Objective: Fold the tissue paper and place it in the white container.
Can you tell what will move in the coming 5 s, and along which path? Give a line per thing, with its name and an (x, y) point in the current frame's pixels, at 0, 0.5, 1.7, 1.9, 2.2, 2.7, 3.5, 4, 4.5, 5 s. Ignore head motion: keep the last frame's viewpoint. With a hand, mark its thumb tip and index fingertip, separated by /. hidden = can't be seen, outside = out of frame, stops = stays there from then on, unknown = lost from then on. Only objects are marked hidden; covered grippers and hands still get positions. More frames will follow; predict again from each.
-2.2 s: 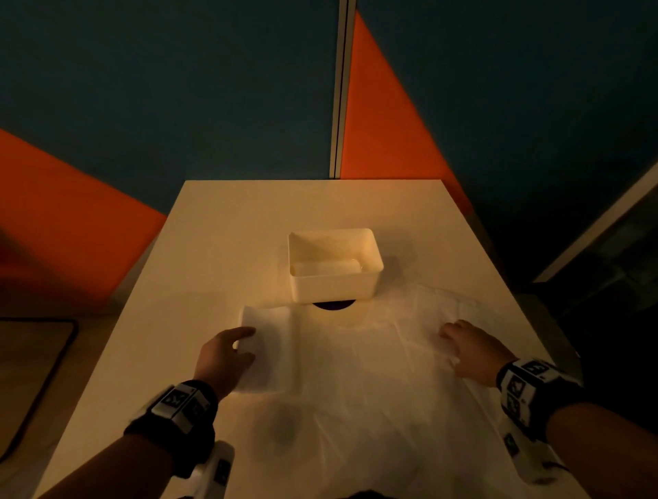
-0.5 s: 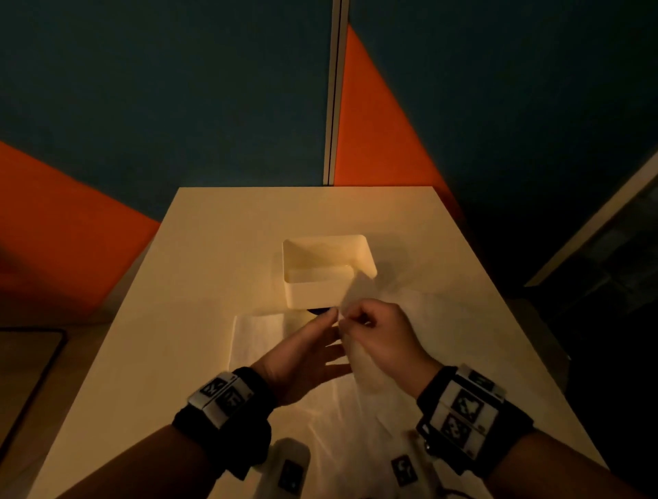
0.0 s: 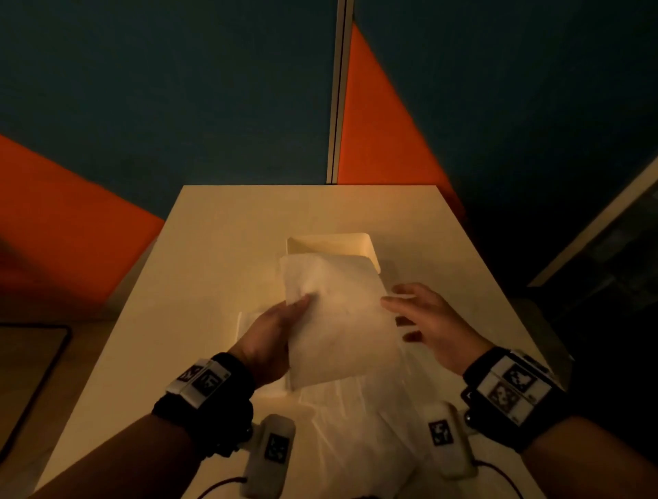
white tissue sheet: (339, 321) (371, 348) (263, 350) (264, 350) (257, 323) (257, 323) (257, 323) (257, 323) (257, 323) hidden
white tissue sheet: hidden hidden (422, 348) (422, 348) (424, 345) (400, 337) (360, 315) (371, 368) (312, 356) (266, 356)
left hand: (313, 295)/(333, 302) (313, 293)/(341, 313) (249, 360)/(251, 337) (247, 359)/(252, 336) (249, 358)/(251, 338) (299, 331)/(296, 319) (334, 312)/(340, 308) (329, 339)/(353, 342) (302, 344)/(316, 331) (254, 366)/(256, 337)
right hand: (379, 300)/(384, 292) (395, 316)/(396, 319) (450, 387)/(431, 356) (448, 384)/(434, 360) (455, 380)/(460, 372) (415, 324)/(405, 301) (385, 322)/(374, 304) (392, 338)/(391, 342) (435, 324)/(424, 308) (426, 374)/(430, 322)

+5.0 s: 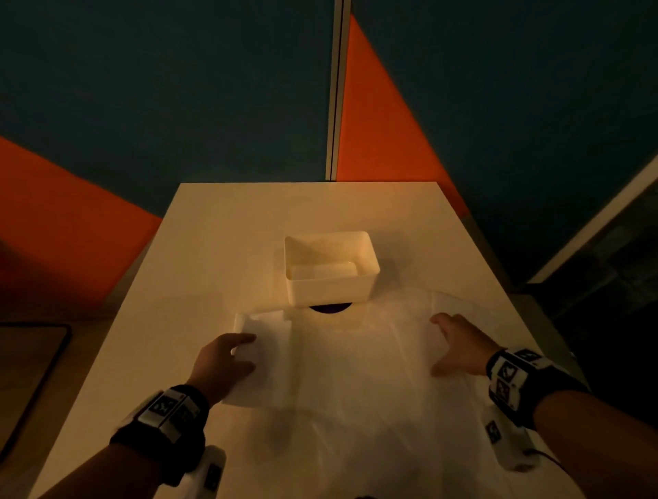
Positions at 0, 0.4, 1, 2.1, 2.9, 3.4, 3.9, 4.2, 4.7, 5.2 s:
white tissue sheet: (261, 361) (260, 352) (253, 343) (253, 343) (253, 343) hidden hidden hidden hidden hidden
white tissue sheet: hidden (425, 349) (393, 349) (360, 330) (331, 351) (266, 355) (265, 352) (263, 342) stops
white tissue sheet: hidden hidden hidden hidden hidden (419, 374) (420, 376) (427, 377) (411, 318) (367, 313)
left hand: (252, 367)/(254, 338) (251, 359)/(251, 330) (264, 349)/(257, 321) (337, 300)/(345, 299) (308, 328)/(321, 316) (253, 360)/(255, 339) (252, 360)/(251, 337) (246, 361)/(246, 340) (334, 328)/(330, 321) (343, 308)/(351, 301)
right hand: (426, 374)/(430, 322) (425, 342)/(435, 319) (418, 327)/(420, 328) (385, 319)/(375, 302) (411, 327)/(400, 311) (446, 379)/(435, 332) (446, 378)/(438, 345) (450, 367)/(452, 360) (418, 291)/(412, 281) (394, 312)/(383, 291)

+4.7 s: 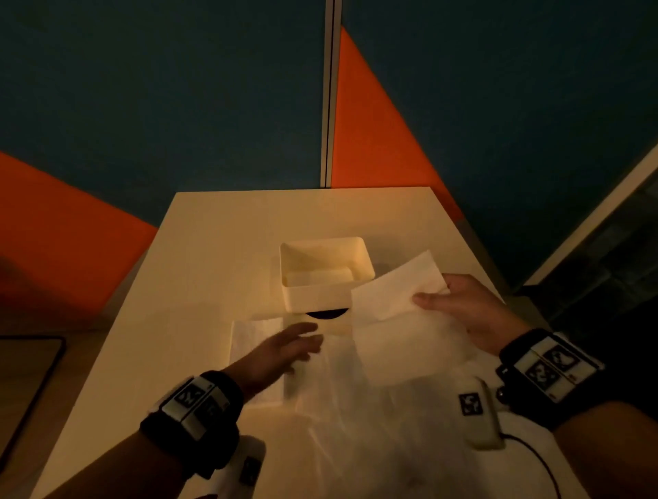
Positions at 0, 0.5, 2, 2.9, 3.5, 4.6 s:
white tissue sheet: (405, 322) (362, 318) (255, 362) (248, 336) (248, 336) hidden
white tissue sheet: hidden hidden hidden (369, 350) (336, 308) (266, 367)
left hand: (329, 333)/(325, 327) (337, 313)/(346, 306) (243, 373)/(245, 345) (352, 309)/(368, 317) (316, 291)/(339, 294) (257, 351)/(263, 326)
right hand: (412, 295)/(406, 285) (388, 316)/(377, 296) (431, 348)/(427, 327) (355, 308)/(345, 314) (375, 300)/(370, 300) (463, 348)/(461, 347)

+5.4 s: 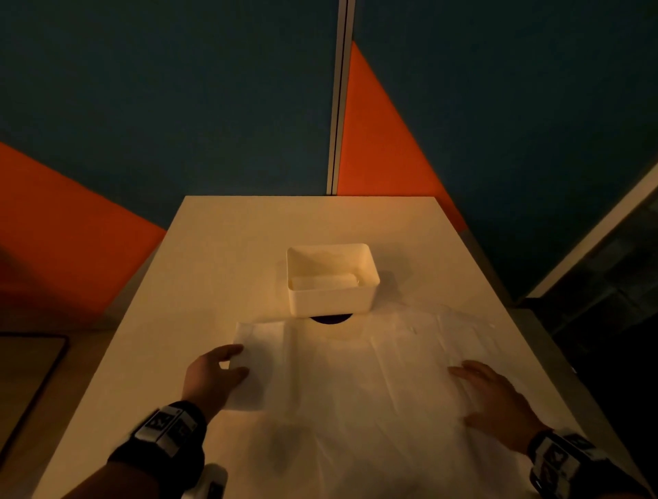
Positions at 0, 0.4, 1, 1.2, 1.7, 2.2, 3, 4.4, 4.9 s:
white tissue sheet: (416, 365) (426, 367) (421, 368) (415, 369) (410, 369) (433, 363) (355, 309) (264, 365) (266, 354)
white tissue sheet: hidden hidden hidden hidden hidden hidden hidden (402, 365) (395, 351)
left hand: (245, 370)/(241, 347) (246, 369)/(243, 348) (251, 380)/(251, 353) (253, 381)/(253, 354) (254, 379)/(252, 352) (341, 373)/(330, 325) (333, 305)/(351, 310) (246, 374)/(249, 346) (264, 363)/(257, 336)
right hand: (456, 418)/(448, 366) (476, 396)/(454, 380) (474, 394)/(463, 389) (447, 410)/(440, 376) (414, 411)/(416, 387) (422, 330)/(420, 340) (389, 314)/(377, 296) (403, 405)/(390, 364) (407, 372)/(408, 377)

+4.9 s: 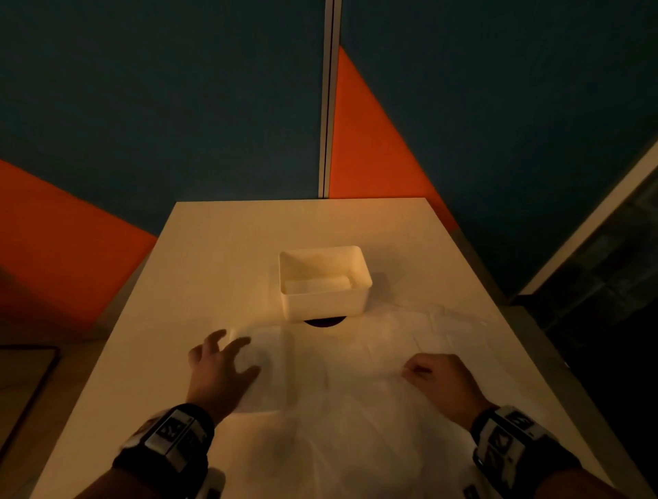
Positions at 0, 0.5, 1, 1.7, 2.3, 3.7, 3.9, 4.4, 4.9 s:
white tissue sheet: (389, 352) (367, 348) (344, 330) (368, 372) (279, 365) (252, 345) stops
white tissue sheet: hidden hidden hidden hidden hidden (380, 328) (360, 335) (357, 327) (371, 387)
left hand: (258, 369)/(250, 342) (341, 307)/(366, 324) (320, 311)/(342, 315) (321, 320)/(343, 341) (272, 350)/(279, 335) (370, 326)/(369, 304) (362, 302)/(375, 301) (335, 308)/(350, 311) (349, 352)/(370, 341)
right hand: (401, 373)/(402, 378) (331, 338)/(324, 336) (383, 315)/(373, 307) (398, 339)/(397, 346) (452, 371)/(445, 346) (374, 304)/(373, 315) (355, 292)/(336, 300) (386, 324)/(378, 306) (382, 337)/(374, 341)

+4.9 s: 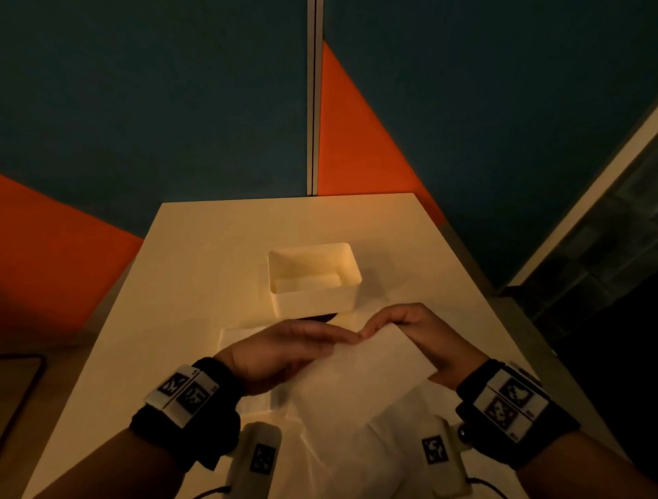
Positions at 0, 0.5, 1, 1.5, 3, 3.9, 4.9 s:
white tissue sheet: (360, 383) (251, 371) (247, 372) (245, 370) (231, 344) (231, 344) hidden
white tissue sheet: hidden hidden (378, 409) (376, 404) (345, 331) (288, 366) (249, 369)
left hand: (338, 349)/(359, 337) (242, 362)/(245, 346) (234, 375)/(226, 348) (231, 372)/(218, 352) (320, 314)/(328, 312) (281, 355)/(291, 335) (230, 379)/(230, 348)
right hand: (371, 333)/(363, 337) (421, 374)/(422, 380) (393, 402)/(411, 394) (400, 395)/(415, 394) (375, 329)/(365, 309) (417, 336)/(407, 320) (440, 383)/(414, 356)

